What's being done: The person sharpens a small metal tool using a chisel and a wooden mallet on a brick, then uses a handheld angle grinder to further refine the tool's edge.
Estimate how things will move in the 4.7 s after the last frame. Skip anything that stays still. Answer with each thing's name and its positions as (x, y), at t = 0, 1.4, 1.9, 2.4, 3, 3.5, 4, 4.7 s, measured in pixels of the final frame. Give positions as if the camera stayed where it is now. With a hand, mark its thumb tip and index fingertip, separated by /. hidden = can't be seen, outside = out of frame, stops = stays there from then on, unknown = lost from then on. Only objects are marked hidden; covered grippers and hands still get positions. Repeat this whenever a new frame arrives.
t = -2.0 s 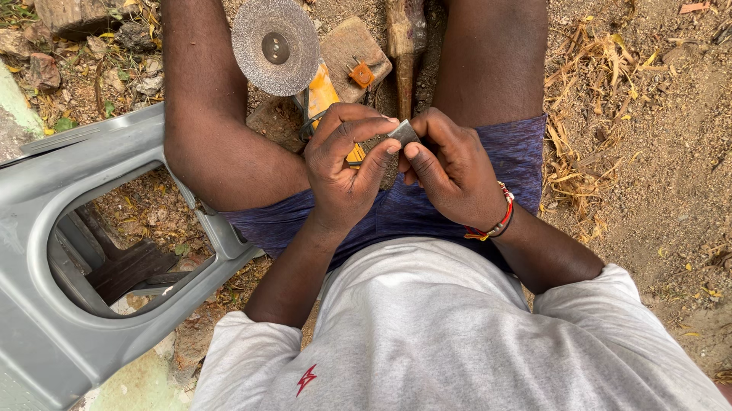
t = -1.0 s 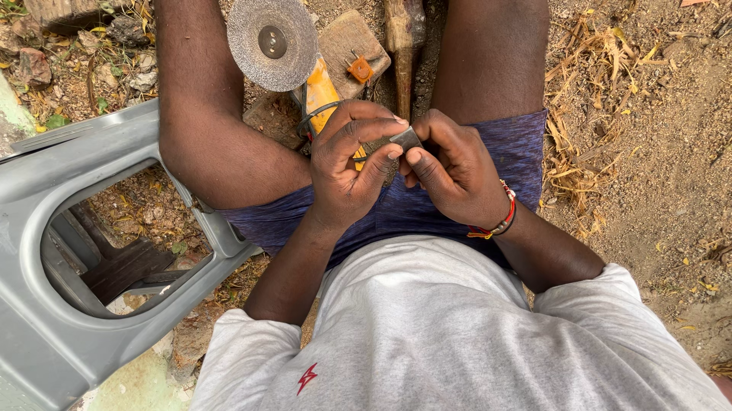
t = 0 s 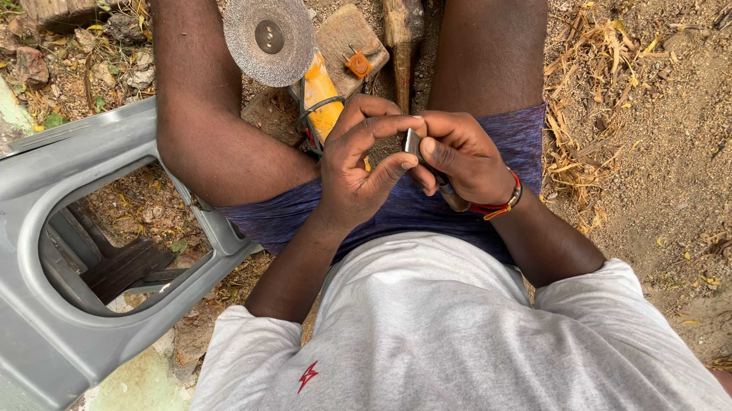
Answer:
wooden-handled chisel: (432, 175) (428, 160) (412, 111) (388, 33) (391, 23) (385, 9) (392, 18) (389, 56)
yellow angle grinder with disc: (315, 85) (315, 85) (315, 85) (329, 89) stops
left hand: (417, 163)/(416, 121) (392, 113)/(380, 113) (266, 42)/(228, 25) (299, 33)/(278, 17) (297, 37)/(287, 15) (294, 40)/(296, 20) (299, 40)/(297, 22) (291, 43)/(280, 23)
right hand: (428, 143)/(411, 161) (404, 113)/(390, 137) (390, 78)/(371, 71) (338, 31)/(327, 17) (340, 34)/(323, 12) (333, 21)/(318, 3) (342, 22)/(325, 6) (338, 66)/(320, 51)

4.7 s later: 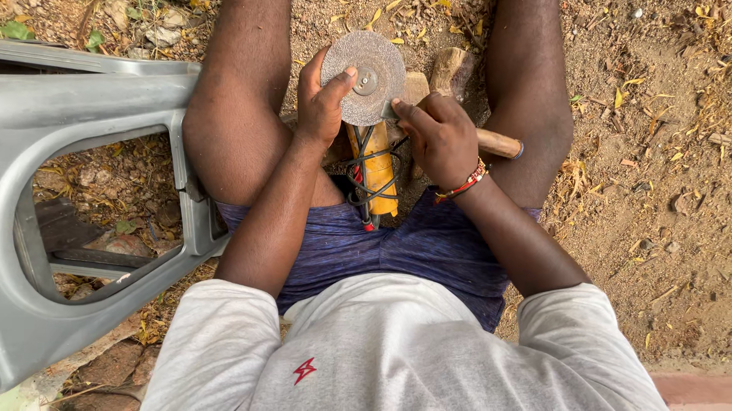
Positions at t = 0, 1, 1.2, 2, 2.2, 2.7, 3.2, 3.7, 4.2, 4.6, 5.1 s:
wooden-handled chisel: (455, 131) (459, 119) (458, 117) (456, 103) (447, 130) (456, 111) (455, 96) (455, 113) (455, 125) (460, 125) (450, 141)
right hand: (405, 117)/(397, 99) (409, 101)/(402, 85) (407, 107)/(398, 88) (409, 87)/(404, 67) (399, 116)/(390, 99) (409, 95)/(400, 77) (411, 77)/(408, 59) (412, 96)/(403, 78) (406, 114)/(395, 91) (410, 108)/(401, 89) (404, 124)/(395, 108)

